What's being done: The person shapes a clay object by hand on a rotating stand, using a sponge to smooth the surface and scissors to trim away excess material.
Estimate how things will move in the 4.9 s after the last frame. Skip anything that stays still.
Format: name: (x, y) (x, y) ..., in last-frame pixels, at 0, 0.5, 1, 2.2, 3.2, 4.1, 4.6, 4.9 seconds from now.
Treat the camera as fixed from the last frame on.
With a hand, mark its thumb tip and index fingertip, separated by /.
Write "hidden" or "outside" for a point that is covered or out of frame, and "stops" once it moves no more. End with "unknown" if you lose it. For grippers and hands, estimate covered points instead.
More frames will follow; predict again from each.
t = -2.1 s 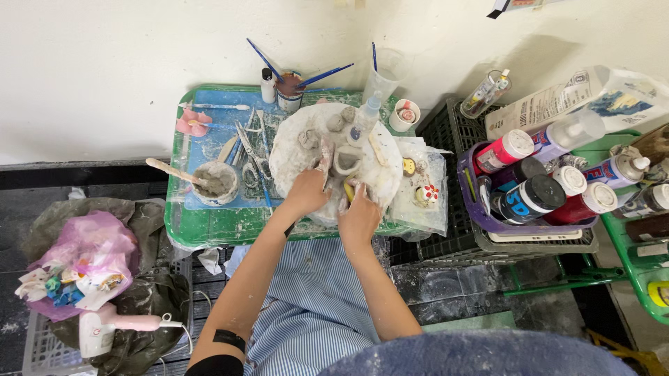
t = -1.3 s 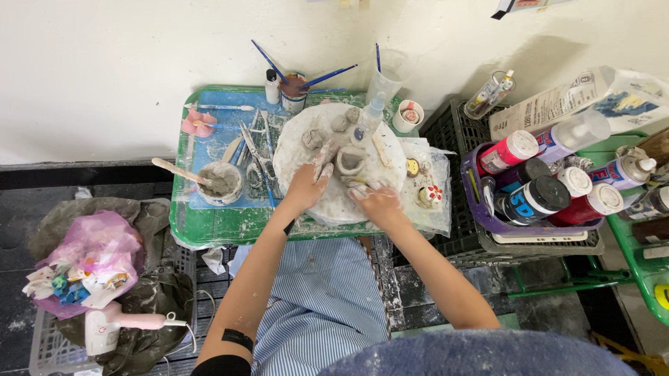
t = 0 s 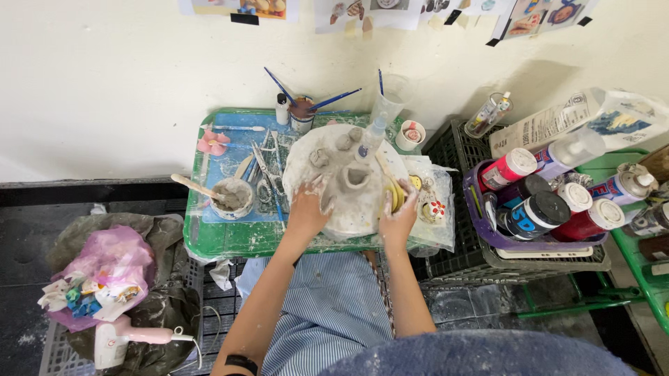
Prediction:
round yellow sponge: (396, 194) (378, 179) (381, 183) (383, 173) stops
left hand: (333, 202)/(318, 201) (346, 214)/(342, 197) (344, 215)/(332, 206) (345, 217)/(335, 198) (345, 218)/(342, 201) (344, 218)/(341, 203) (344, 217)/(338, 203) (344, 218)/(332, 207)
right hand: (390, 192)/(403, 181) (352, 193)/(387, 165) (365, 193)/(381, 172) (375, 200)/(388, 183) (355, 212)/(358, 197) (364, 202)/(374, 181) (369, 196)/(375, 176) (375, 195)/(377, 176)

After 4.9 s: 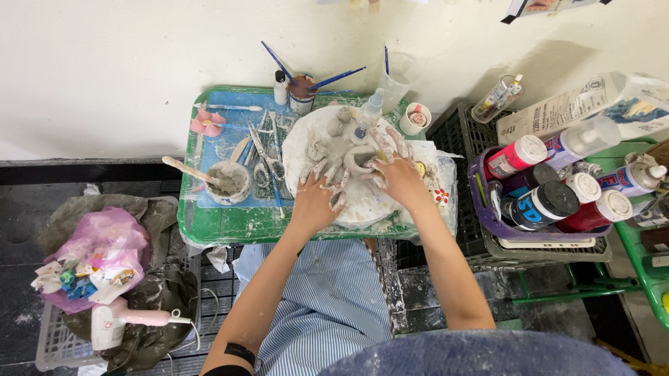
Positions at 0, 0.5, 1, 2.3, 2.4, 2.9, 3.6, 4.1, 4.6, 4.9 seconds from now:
small grey clay pot: (362, 160) (359, 159) (360, 161) (359, 159) (361, 159) (356, 155) (356, 154) (354, 146) (352, 152) (352, 159)
round white rotating stand: (347, 165) (345, 165) (345, 166) (345, 160) (345, 160) (351, 153) (352, 151) (351, 145) stops
left hand: (341, 206)/(328, 195) (346, 200)/(331, 170) (345, 199)/(334, 166) (361, 190)/(349, 170) (363, 193)/(351, 187) (354, 188)/(339, 183) (347, 187)/(334, 181) (341, 170)/(343, 154) (340, 177)/(343, 157) (330, 176)/(323, 165)
right hand: (373, 182)/(376, 162) (359, 179)/(366, 161) (356, 183)/(357, 165) (386, 160)/(383, 144) (384, 156)/(378, 139) (373, 162)/(375, 149) (373, 160)/(374, 152) (368, 154)/(371, 148) (370, 157)/(373, 151) (360, 168)/(374, 153)

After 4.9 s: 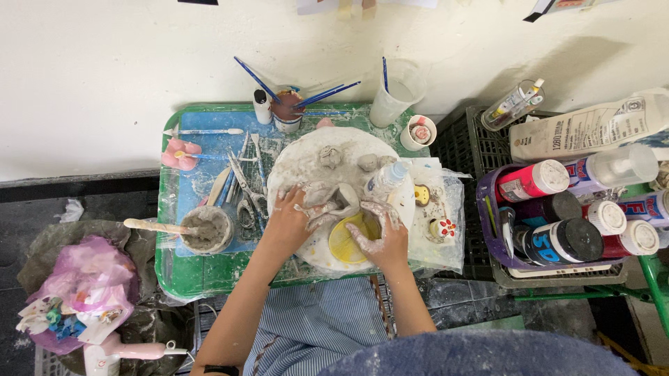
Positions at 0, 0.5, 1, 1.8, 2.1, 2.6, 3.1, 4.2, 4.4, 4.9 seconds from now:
small clear spray bottle: (385, 181) (390, 162) (380, 230) (376, 228) (376, 227) (376, 221) (410, 205) (416, 149) (421, 150) (422, 149)
small grey clay pot: (344, 200) (346, 198) (345, 198) (349, 201) (350, 200) (358, 197) (357, 199) stops
left hand: (319, 222)/(311, 210) (323, 238)/(318, 207) (334, 226)/(326, 191) (339, 231)/(331, 194) (338, 236)/(331, 205) (344, 234)/(337, 193) (351, 229)/(339, 184) (359, 220)/(342, 178) (351, 225)/(335, 187) (361, 220)/(335, 177)
right hand: (351, 225)/(367, 207) (370, 170)/(393, 145) (374, 248)/(376, 230) (380, 237)/(356, 223) (386, 236)/(355, 227) (379, 243)/(372, 220) (391, 208)/(409, 178) (398, 150)/(422, 129) (402, 152)/(430, 132) (402, 153)/(430, 135)

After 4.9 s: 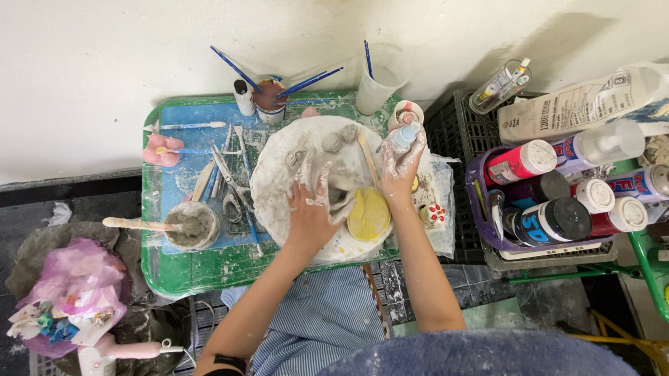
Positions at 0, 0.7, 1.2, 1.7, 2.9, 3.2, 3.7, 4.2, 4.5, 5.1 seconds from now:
small clear spray bottle: (403, 140) (408, 128) (416, 162) (389, 198) (394, 203) (394, 203) (396, 206) (402, 205) (404, 194) (404, 194)
small grey clay pot: (339, 191) (340, 190) (336, 192) (323, 193) (322, 184) (323, 184) (319, 185) (323, 188) (323, 195) (329, 187)
left hand: (348, 215)/(319, 173) (342, 230)/(327, 228) (337, 222)/(327, 207) (338, 227)/(323, 224) (337, 210)/(315, 178) (336, 213)/(318, 192) (331, 200)/(317, 171) (310, 194)/(302, 165) (335, 209)/(320, 176) (314, 196)/(306, 178)
right hand: (386, 144)/(413, 125) (383, 135)/(407, 111) (391, 163)/(413, 148) (377, 194)/(399, 181) (378, 209)/(405, 186) (377, 211)/(404, 186) (377, 212)/(405, 186) (386, 202)/(412, 179) (390, 186)/(421, 160) (391, 186)/(422, 160)

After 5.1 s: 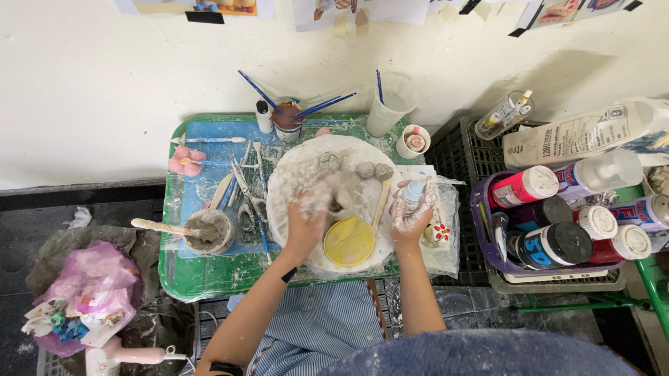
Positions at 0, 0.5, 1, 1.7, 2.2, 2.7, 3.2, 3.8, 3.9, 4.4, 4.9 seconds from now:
small clear spray bottle: (412, 195) (410, 196) (425, 187) (316, 162) (276, 186) stops
small grey clay pot: (341, 196) (341, 200) (337, 201) (345, 240) (345, 240) (345, 240) (341, 231) (338, 232) (338, 232) (336, 225) (332, 225)
round white rotating stand: (337, 203) (337, 203) (337, 203) (337, 203) (350, 243) (339, 223) (332, 224) stops
left hand: (326, 206)/(319, 189) (332, 208)/(324, 195) (342, 222)/(324, 181) (294, 254)/(279, 233) (313, 279)/(303, 249) (312, 271)/(295, 242) (324, 249)/(313, 236) (322, 255)/(317, 231) (320, 251)/(310, 225) (312, 248)/(313, 224) (205, 304)/(190, 288)
right hand: (400, 198)/(429, 175) (399, 200)/(426, 178) (411, 187)/(455, 173) (309, 182)/(307, 148) (325, 198)/(341, 140) (376, 241)/(379, 233) (337, 234)/(346, 214) (352, 245)/(365, 222) (353, 246)/(360, 229) (347, 247)/(351, 222) (253, 240)/(245, 221)

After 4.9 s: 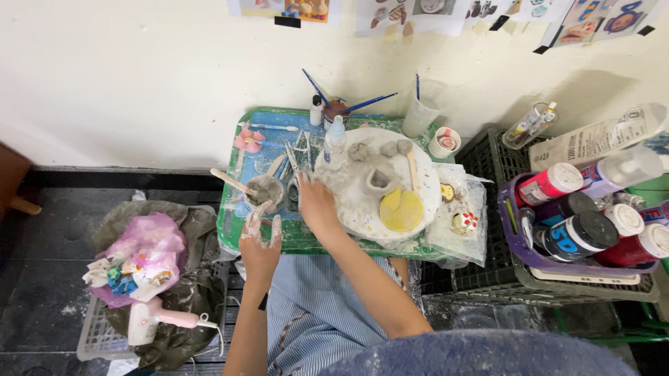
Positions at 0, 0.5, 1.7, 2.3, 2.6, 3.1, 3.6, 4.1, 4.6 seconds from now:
clay-covered scissors: (295, 172) (292, 162) (440, 193) (438, 182) (439, 180) (435, 183) (441, 189) (437, 191) (424, 189)
small grey clay pot: (378, 180) (378, 180) (378, 177) (387, 176) (390, 176) (390, 174) (391, 169) stops
left hand: (276, 219)/(268, 203) (275, 219)/(266, 203) (373, 205)/(373, 182) (370, 210)/(368, 188) (368, 214)/(370, 187) (368, 210)/(371, 185) (370, 205)/(366, 175) (369, 200)/(368, 173) (370, 198)/(371, 170)
right hand: (308, 191)/(304, 175) (296, 177)/(298, 167) (461, 208)/(460, 184) (461, 197)/(457, 177) (466, 196)/(462, 176) (466, 197)/(463, 180) (466, 212)/(462, 185) (458, 211)/(460, 187) (448, 215)/(443, 188)

